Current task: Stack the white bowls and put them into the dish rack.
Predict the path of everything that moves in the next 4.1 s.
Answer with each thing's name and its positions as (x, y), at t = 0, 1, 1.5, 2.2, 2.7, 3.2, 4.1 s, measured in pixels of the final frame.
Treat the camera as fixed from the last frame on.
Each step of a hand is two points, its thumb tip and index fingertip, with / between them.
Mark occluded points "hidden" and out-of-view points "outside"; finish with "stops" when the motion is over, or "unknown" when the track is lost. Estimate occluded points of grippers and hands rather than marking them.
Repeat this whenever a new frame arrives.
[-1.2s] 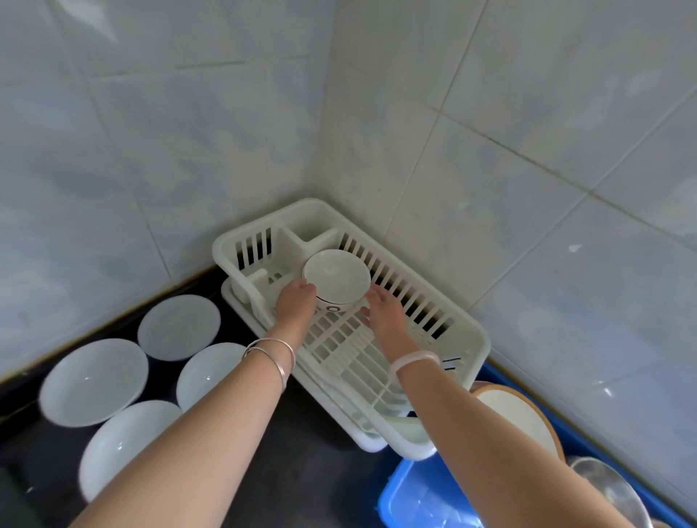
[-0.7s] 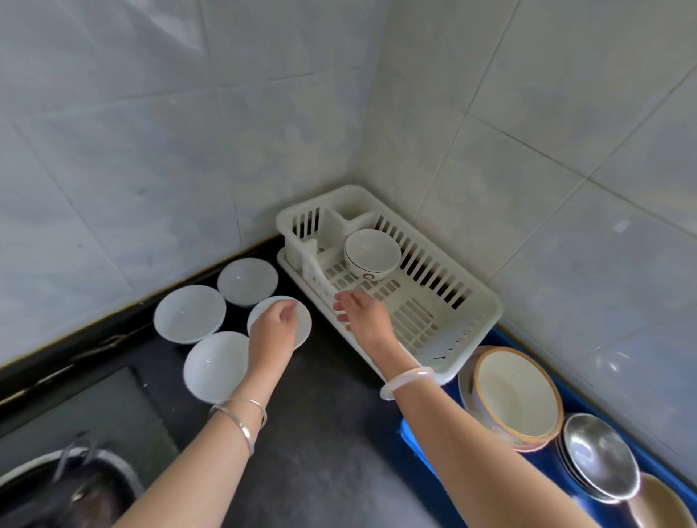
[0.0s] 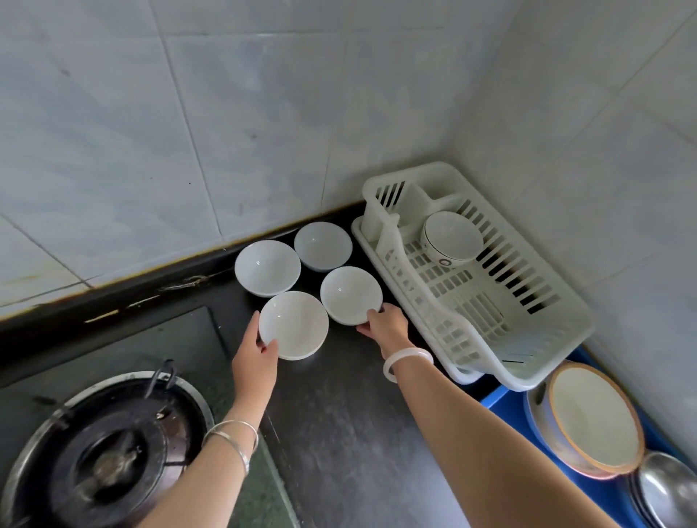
white bowl: (293, 324) (296, 352) (296, 340) (446, 298) (501, 312) (490, 318) (495, 316)
white bowl: (351, 295) (295, 322) (296, 324) (458, 267) (518, 287) (505, 294) (513, 293)
left hand: (271, 342)/(257, 312) (262, 334)/(261, 320) (265, 331)/(265, 316) (422, 258)/(420, 243) (486, 278)/(492, 267) (479, 288)/(480, 278) (482, 268)/(495, 281)
right hand: (370, 317)/(368, 309) (328, 325)/(327, 330) (320, 328)/(323, 316) (484, 293)/(476, 280) (540, 290)/(533, 299) (523, 288)/(522, 295) (534, 288)/(537, 279)

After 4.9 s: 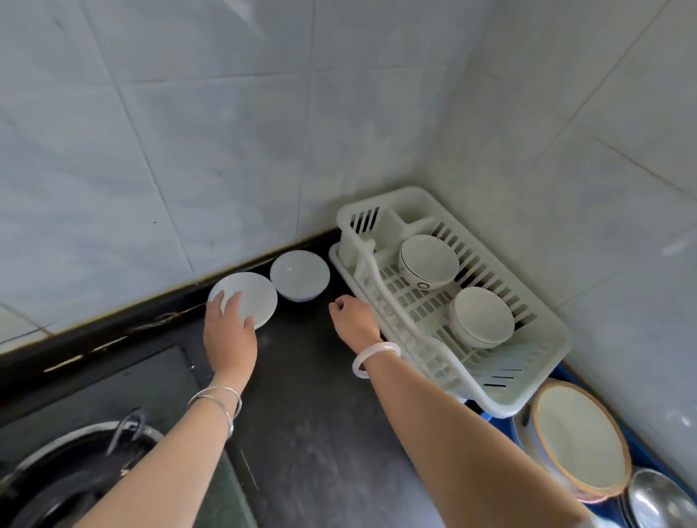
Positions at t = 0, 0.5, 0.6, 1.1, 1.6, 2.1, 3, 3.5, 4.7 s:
white bowl: (245, 299) (242, 301) (243, 302) (234, 314) (246, 323) (251, 318) (428, 296) (427, 324) (435, 330)
white bowl with bluish tint: (300, 275) (299, 275) (301, 278) (252, 282) (242, 296) (249, 300) (434, 269) (433, 300) (443, 307)
left hand: (245, 318)/(236, 296) (231, 322)/(206, 298) (229, 322)/(206, 297) (205, 311)/(211, 296) (215, 310)/(211, 298) (223, 310)/(220, 294) (404, 255)/(406, 254) (407, 282)/(410, 287) (429, 292)/(426, 282)
right hand: (333, 302)/(335, 307) (313, 294)/(317, 292) (316, 296)/(321, 289) (287, 284)/(280, 287) (277, 296)/(276, 301) (273, 313)/(273, 296) (454, 297)/(452, 284) (443, 326)/(446, 325) (556, 314)/(535, 299)

